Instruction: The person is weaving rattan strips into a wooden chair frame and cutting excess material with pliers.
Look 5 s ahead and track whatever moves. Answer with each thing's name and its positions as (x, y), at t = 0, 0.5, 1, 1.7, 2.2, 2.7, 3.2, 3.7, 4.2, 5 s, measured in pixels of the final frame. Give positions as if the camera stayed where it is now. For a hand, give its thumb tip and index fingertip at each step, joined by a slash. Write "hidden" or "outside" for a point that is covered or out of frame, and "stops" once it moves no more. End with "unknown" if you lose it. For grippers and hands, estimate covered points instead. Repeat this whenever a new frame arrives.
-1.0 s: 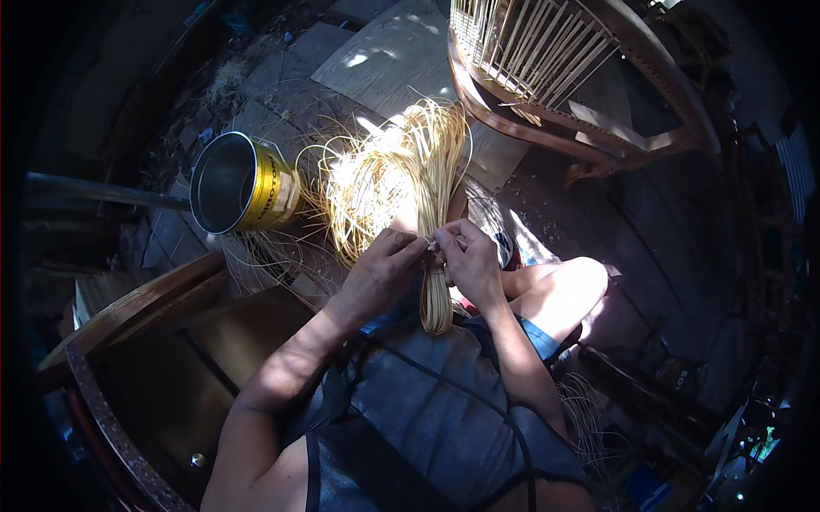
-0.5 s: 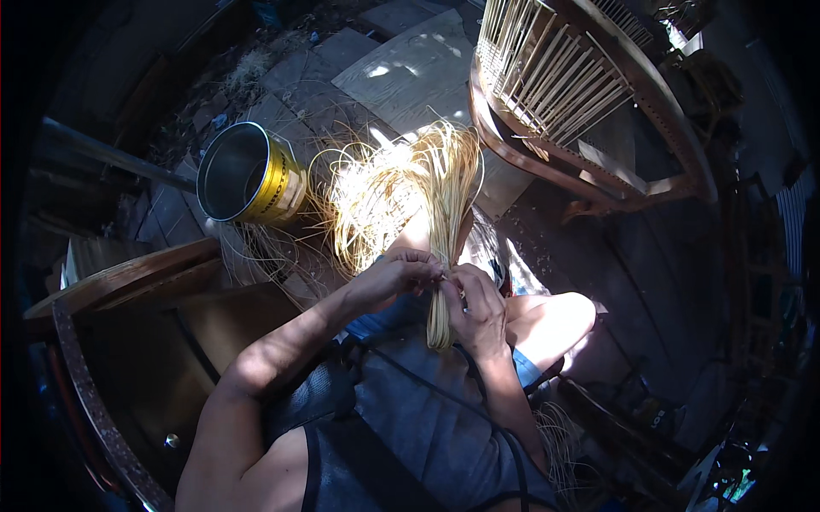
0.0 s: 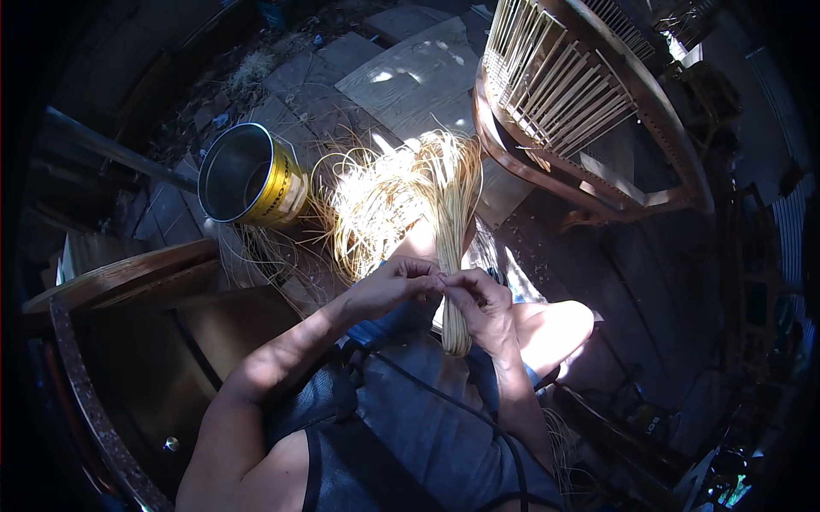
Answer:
bundle of pale rattan strips: (442, 202) (443, 200) (439, 187) (445, 182) (441, 193) (446, 198) (439, 200) (363, 115) (355, 72) (348, 183)
left hand: (440, 273)/(443, 290) (407, 254)/(411, 255) (445, 255)/(453, 202) (446, 249)/(454, 207) (438, 261)/(442, 251) (449, 246)/(450, 258) (432, 262)/(428, 272) (368, 111)/(385, 125) (295, 87)/(310, 102) (312, 147)/(326, 150)
right hand: (441, 302)/(443, 283) (503, 250)/(494, 252) (449, 259)/(442, 248) (449, 254)/(450, 243) (453, 257)/(461, 241) (458, 257)/(462, 243) (519, 258)/(508, 261) (516, 271)/(509, 254) (480, 295)/(473, 291) (472, 308)/(471, 306)

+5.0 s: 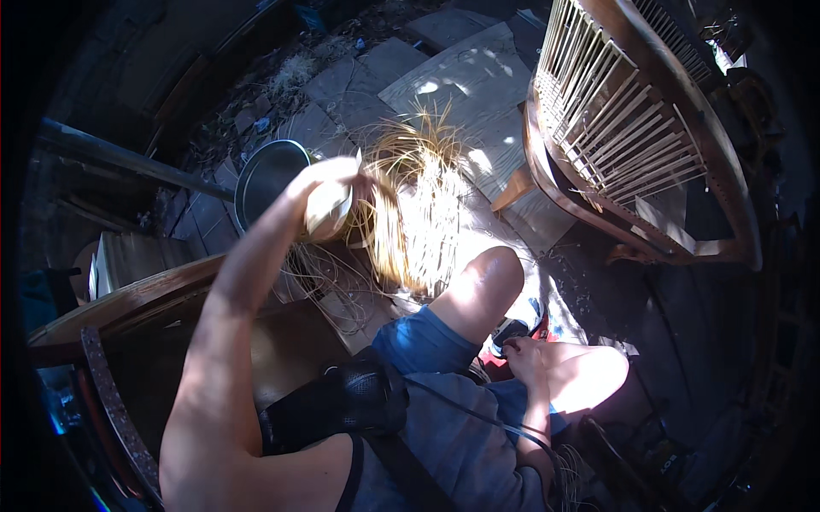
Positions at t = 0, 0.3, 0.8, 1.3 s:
bundle of pale rattan strips: (391, 211) (392, 70) (354, 61) (407, 168)
left hand: (352, 172)/(367, 175) (366, 70)/(378, 78) (383, 59)/(387, 69) (405, 203)/(411, 206)

